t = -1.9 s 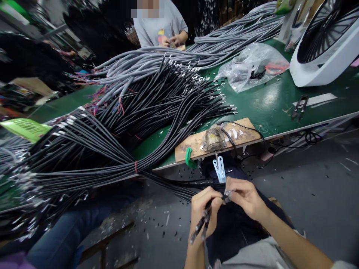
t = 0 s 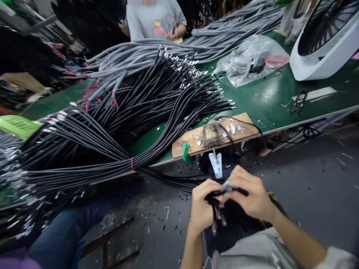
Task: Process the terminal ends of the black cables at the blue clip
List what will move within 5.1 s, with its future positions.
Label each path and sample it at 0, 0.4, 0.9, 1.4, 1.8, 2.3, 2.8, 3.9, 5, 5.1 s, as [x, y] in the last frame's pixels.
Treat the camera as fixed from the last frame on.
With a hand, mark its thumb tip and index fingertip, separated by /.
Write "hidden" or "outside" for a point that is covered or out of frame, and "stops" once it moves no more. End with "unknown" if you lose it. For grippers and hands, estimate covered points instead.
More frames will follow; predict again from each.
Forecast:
left hand: [228, 196]/[228, 192] [224, 191]/[227, 189] [218, 188]/[221, 193] [221, 191]/[222, 208] [218, 191]/[219, 211] [222, 193]/[223, 201] [220, 193]/[217, 196] [226, 198]/[225, 198] [227, 195]/[227, 204] [224, 192]/[225, 200]
right hand: [225, 192]/[225, 193] [226, 182]/[229, 188] [225, 181]/[222, 185] [224, 184]/[224, 177] [226, 192]/[229, 180] [228, 190]/[231, 184] [217, 154]/[213, 164] [228, 201]/[229, 199] [224, 181]/[235, 192] [223, 185]/[230, 190]

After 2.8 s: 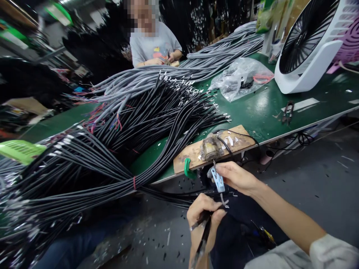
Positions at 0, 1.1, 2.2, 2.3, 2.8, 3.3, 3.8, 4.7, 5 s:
bundle of black cables: [178, 200] [180, 202] [186, 206] [185, 206] [183, 203] [182, 203] [182, 201] stops
left hand: [224, 207]/[221, 211] [230, 212]/[229, 213] [231, 209]/[231, 220] [228, 206]/[229, 215] [222, 204]/[226, 215] [218, 202]/[221, 219] [227, 211]/[227, 219] [222, 199]/[223, 204] [229, 205]/[232, 207]
right hand: [217, 168]/[214, 178] [232, 216]/[233, 213] [227, 194]/[239, 205] [226, 198]/[233, 203] [228, 199]/[225, 201] [227, 202]/[233, 198] [232, 203]/[235, 217] [225, 162]/[215, 181] [236, 202]/[234, 198]

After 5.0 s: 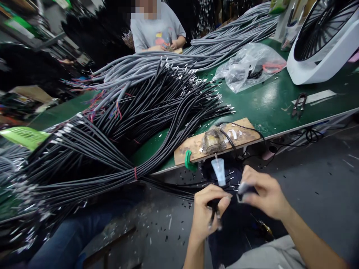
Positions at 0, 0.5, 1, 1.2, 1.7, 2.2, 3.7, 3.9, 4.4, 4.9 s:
left hand: [229, 199]/[233, 201] [228, 198]/[228, 199] [221, 196]/[224, 214] [227, 198]/[230, 209] [231, 193]/[232, 198] [233, 193]/[238, 192] [233, 194]/[236, 202] [231, 194]/[235, 207] [219, 193]/[224, 206] [227, 193]/[229, 201]
right hand: [237, 196]/[235, 192] [234, 189]/[234, 198] [233, 183]/[227, 189] [229, 195]/[229, 184] [239, 188]/[239, 196] [241, 185]/[240, 192] [233, 181]/[235, 176] [237, 177]/[236, 171] [231, 196]/[234, 199] [236, 184]/[239, 179]

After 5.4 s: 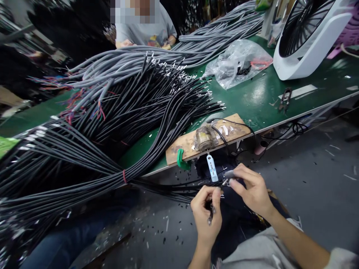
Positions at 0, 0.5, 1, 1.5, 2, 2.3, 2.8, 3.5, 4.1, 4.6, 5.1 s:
left hand: [218, 189]/[222, 199] [219, 189]/[222, 197] [220, 189]/[223, 198] [208, 184]/[213, 194] [217, 192]/[221, 207] [222, 202]/[221, 206] [213, 189]/[211, 194] [223, 195]/[219, 195] [221, 200]/[220, 203] [221, 196]/[222, 200] [221, 195]/[222, 203]
right hand: [230, 179]/[228, 180] [231, 182]/[231, 189] [231, 183]/[232, 190] [225, 198]/[220, 204] [222, 197]/[223, 208] [221, 186]/[230, 198] [210, 157]/[207, 171] [221, 195]/[221, 193] [221, 192]/[222, 198] [222, 190]/[226, 194] [223, 190]/[222, 176]

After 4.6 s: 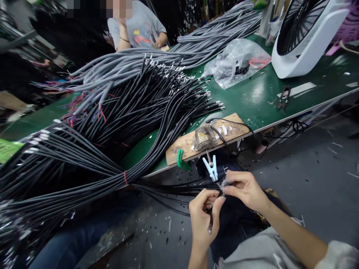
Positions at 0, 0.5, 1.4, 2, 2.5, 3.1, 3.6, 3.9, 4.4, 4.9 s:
left hand: [221, 196]/[222, 200] [221, 194]/[222, 203] [216, 190]/[220, 204] [224, 199]/[225, 209] [221, 198]/[217, 205] [213, 192]/[217, 208] [222, 199]/[220, 205] [216, 194]/[215, 198] [216, 190]/[217, 197] [222, 193]/[224, 195]
right hand: [221, 189]/[225, 193] [222, 189]/[222, 176] [216, 187]/[217, 189] [223, 194]/[226, 204] [217, 158]/[215, 173] [216, 190]/[220, 199] [219, 186]/[224, 195] [213, 155]/[206, 169] [226, 156]/[219, 166] [222, 182]/[225, 192]

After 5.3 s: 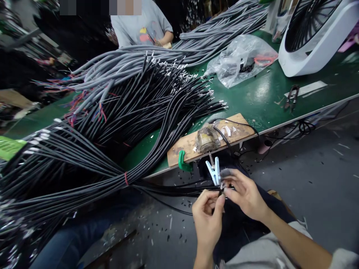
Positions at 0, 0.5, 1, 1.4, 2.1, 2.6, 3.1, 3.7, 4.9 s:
bundle of black cables: [178, 191] [179, 191] [179, 191] [180, 191] [179, 192] [178, 192] [177, 193] [175, 190] [193, 196]
light blue clip: [214, 171] [214, 171] [214, 171] [214, 171] [214, 171] [214, 171] [214, 171] [214, 171] [207, 166]
left hand: [224, 195]/[224, 199] [230, 197]/[229, 201] [222, 194]/[224, 213] [225, 197]/[221, 208] [220, 196]/[225, 206] [216, 195]/[217, 217] [222, 203]/[220, 212] [216, 191]/[216, 203] [197, 196]/[205, 191]
right hand: [223, 187]/[222, 179] [227, 183]/[228, 182] [227, 189]/[223, 187] [225, 187]/[228, 191] [226, 189]/[221, 191] [220, 203]/[226, 214] [219, 169]/[222, 183] [221, 155]/[212, 170] [251, 185]/[244, 183]

